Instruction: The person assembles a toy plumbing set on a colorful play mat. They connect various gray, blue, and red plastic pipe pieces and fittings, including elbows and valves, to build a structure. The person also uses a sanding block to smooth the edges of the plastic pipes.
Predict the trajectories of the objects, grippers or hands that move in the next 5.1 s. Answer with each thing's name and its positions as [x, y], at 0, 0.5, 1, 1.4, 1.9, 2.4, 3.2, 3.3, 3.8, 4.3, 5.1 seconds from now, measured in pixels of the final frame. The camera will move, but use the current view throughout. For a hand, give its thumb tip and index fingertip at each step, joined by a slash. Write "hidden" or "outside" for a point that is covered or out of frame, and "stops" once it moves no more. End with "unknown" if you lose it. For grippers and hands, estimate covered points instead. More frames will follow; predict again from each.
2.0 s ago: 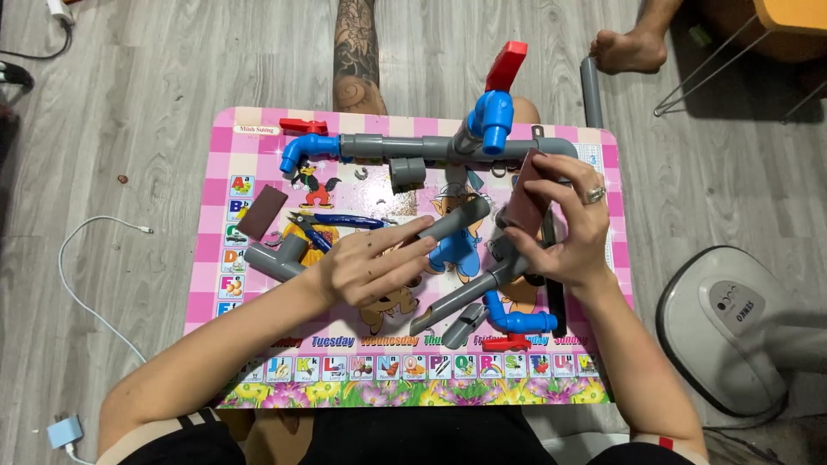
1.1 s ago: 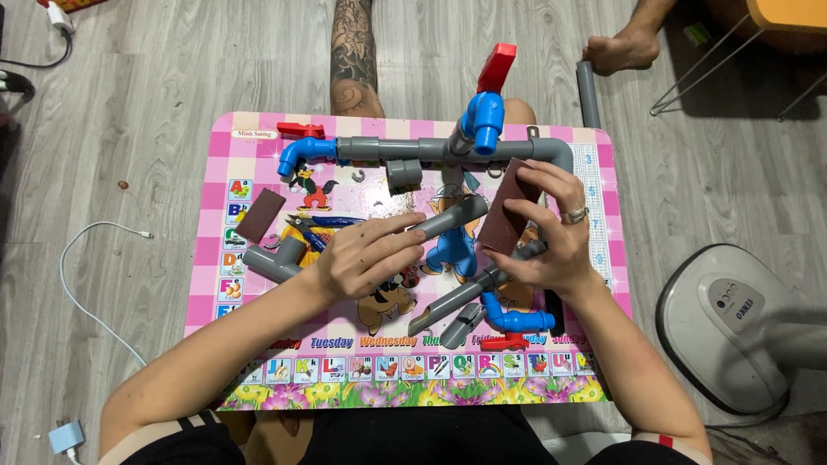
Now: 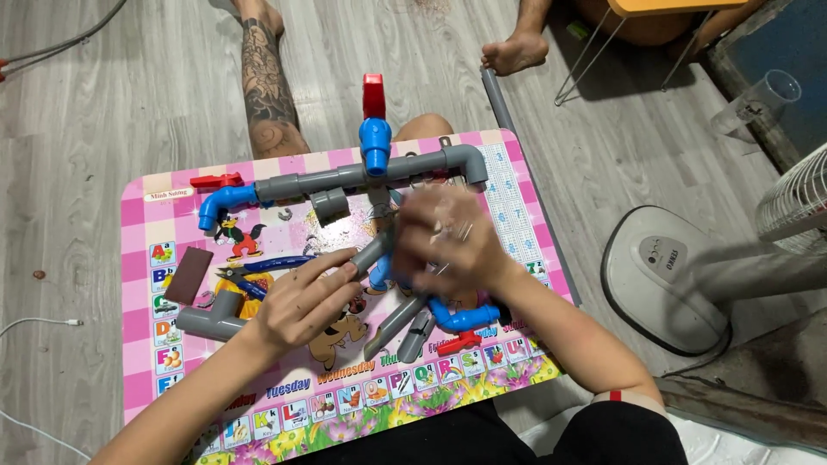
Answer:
short gray pipe: [368, 254] [366, 245] [360, 239] [369, 243] [367, 248] [370, 258] [313, 234] [315, 237] [358, 245] [417, 237] [435, 242]
brown sanding block: [411, 239] [431, 210] [427, 218] [427, 242] [406, 268] [400, 265] [431, 208] [430, 206] [377, 272] [382, 265] [382, 265]
left hand: [352, 284]/[357, 286] [341, 257]/[346, 247] [349, 267]/[347, 211] [352, 269]/[365, 221] [356, 274]/[362, 228] [358, 277]/[367, 242] [323, 247]/[310, 180] [324, 242]/[322, 195] [343, 251]/[358, 231] [306, 236]/[318, 217] [223, 347]/[235, 285]
right hand: [400, 279]/[395, 241] [407, 245]/[428, 207] [405, 254]/[422, 210] [397, 279]/[411, 234] [385, 307]/[381, 265] [381, 303]/[374, 258] [408, 242]/[416, 197] [409, 239]/[414, 194] [380, 279]/[382, 237] [414, 248]/[422, 221] [432, 258]/[413, 223]

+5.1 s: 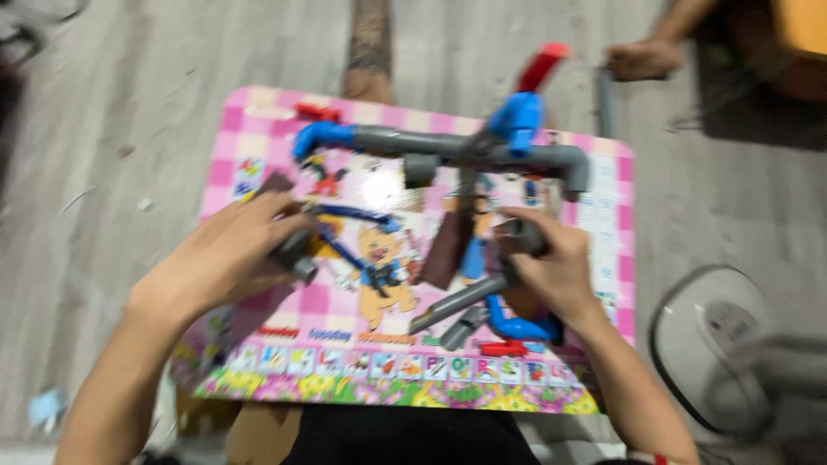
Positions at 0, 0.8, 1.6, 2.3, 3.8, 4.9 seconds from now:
short gray pipe: [519, 236] [489, 292] [469, 259] [456, 274] [389, 288] [358, 308]
gray tee fitting: [293, 253] [411, 248] [421, 251] [421, 265] [368, 242] [363, 241]
long gray pipe with tee end: [472, 294] [472, 294] [472, 294] [472, 294] [486, 270] [475, 236]
left hand: [284, 284]/[310, 227] [402, 261]/[410, 240] [438, 278]/[419, 237] [447, 286]/[424, 259] [398, 251]/[391, 216] [392, 250]/[395, 225]
right hand: [510, 251]/[503, 211] [485, 282]/[469, 274] [482, 267]/[489, 269] [467, 281]/[467, 274] [515, 282]/[501, 261] [512, 237]/[510, 222]

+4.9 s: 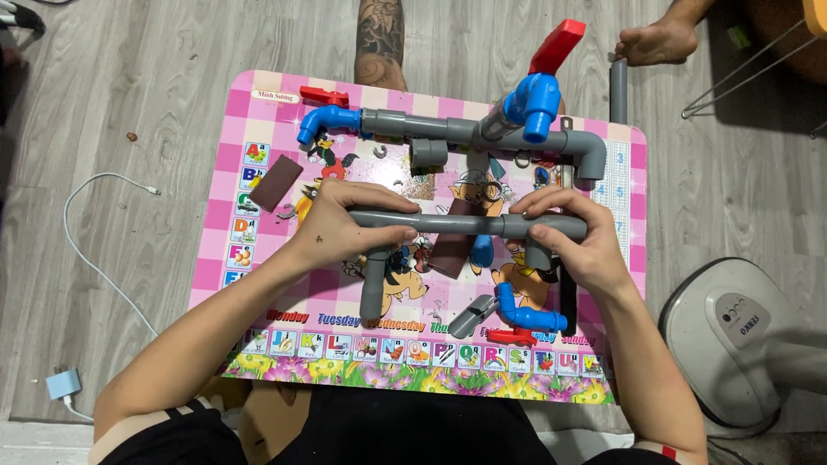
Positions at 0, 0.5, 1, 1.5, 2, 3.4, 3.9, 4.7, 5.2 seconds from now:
short gray pipe: [372, 294] [372, 300] [370, 281] [386, 293] [394, 303] [440, 271] [441, 265] [448, 296] [439, 297]
gray tee fitting: [381, 226] [379, 225] [365, 198] [379, 229] [394, 241] [393, 232] [404, 228] [408, 252] [409, 252]
long gray pipe with tee end: [494, 226] [493, 227] [521, 201] [501, 234] [492, 236] [516, 231] [549, 210] [495, 244] [490, 246]
left hand: [408, 237]/[412, 213] [409, 235]/[413, 209] [393, 200]/[395, 175] [391, 201]/[421, 200] [404, 227]/[431, 207] [409, 273]/[411, 192] [413, 266]/[399, 226] [422, 294]/[411, 256] [422, 291]/[415, 245]
right hand: [532, 229]/[529, 213] [530, 233]/[524, 221] [568, 218]/[570, 205] [545, 262]/[512, 231] [502, 269]/[498, 243] [531, 266]/[526, 243] [563, 236]/[563, 205] [509, 260]/[511, 237] [549, 216]/[535, 194]

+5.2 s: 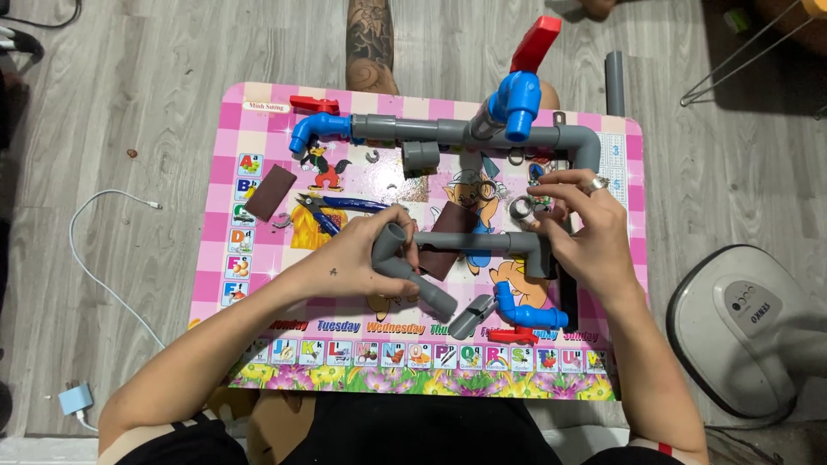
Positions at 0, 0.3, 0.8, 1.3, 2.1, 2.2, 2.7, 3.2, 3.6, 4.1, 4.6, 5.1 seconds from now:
short gray pipe: [434, 297] [402, 310] [396, 308] [391, 311] stops
gray tee fitting: [392, 253] [388, 251] [380, 251] [342, 293] [342, 293] [342, 293] [342, 293] [342, 293] [342, 293] [342, 293] hidden hidden
blue-handled cutters: [331, 209] [331, 209] [331, 209] [341, 205] [464, 241] [473, 242] [481, 256] [510, 249] [516, 228] [471, 227] [454, 225] [450, 226]
stubby gray pipe coupling: [420, 156] [420, 156] [420, 156] [420, 156] [420, 156] [420, 156] [420, 156] [425, 157] [424, 181] [410, 215] [416, 226] [419, 229]
left hand: [415, 292]/[406, 247] [407, 252]/[397, 227] [396, 236]/[393, 224] [338, 210]/[342, 185] [450, 219]/[457, 206] [462, 215]/[470, 199] [483, 238]/[479, 209] [420, 170]/[422, 144] [421, 195]/[427, 168] [415, 229]/[414, 196] [420, 237]/[421, 206] [422, 242]/[421, 210]
right hand: [540, 213]/[523, 191] [540, 206]/[537, 194] [535, 206]/[532, 205] [543, 212]/[539, 200] [464, 255]/[490, 243] [470, 250]/[495, 242] [459, 283]/[485, 237] [519, 260]/[515, 214] [523, 248]/[518, 197] [473, 229]/[479, 182] [462, 235]/[474, 195] [455, 237]/[465, 197]

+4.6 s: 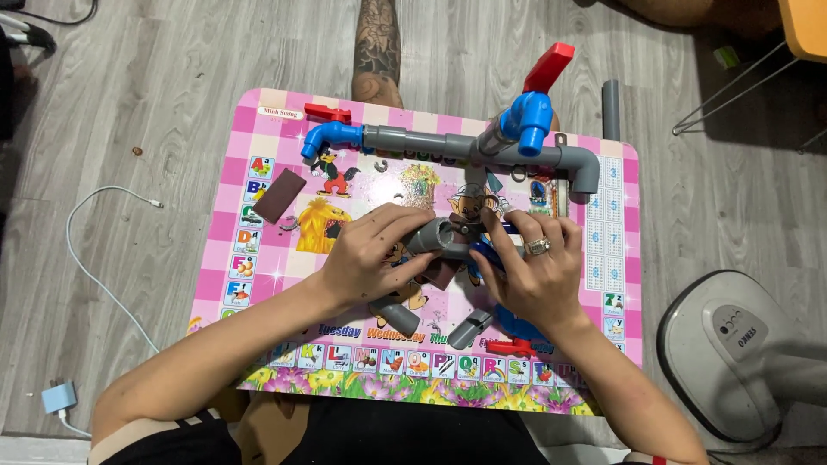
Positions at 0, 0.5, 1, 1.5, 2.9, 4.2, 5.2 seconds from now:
right hand: [473, 247]/[486, 209] [467, 249]/[478, 211] [467, 251]/[471, 218] [470, 245]/[475, 215] [465, 254]/[462, 216] [469, 249]/[465, 213] [468, 247]/[464, 207]

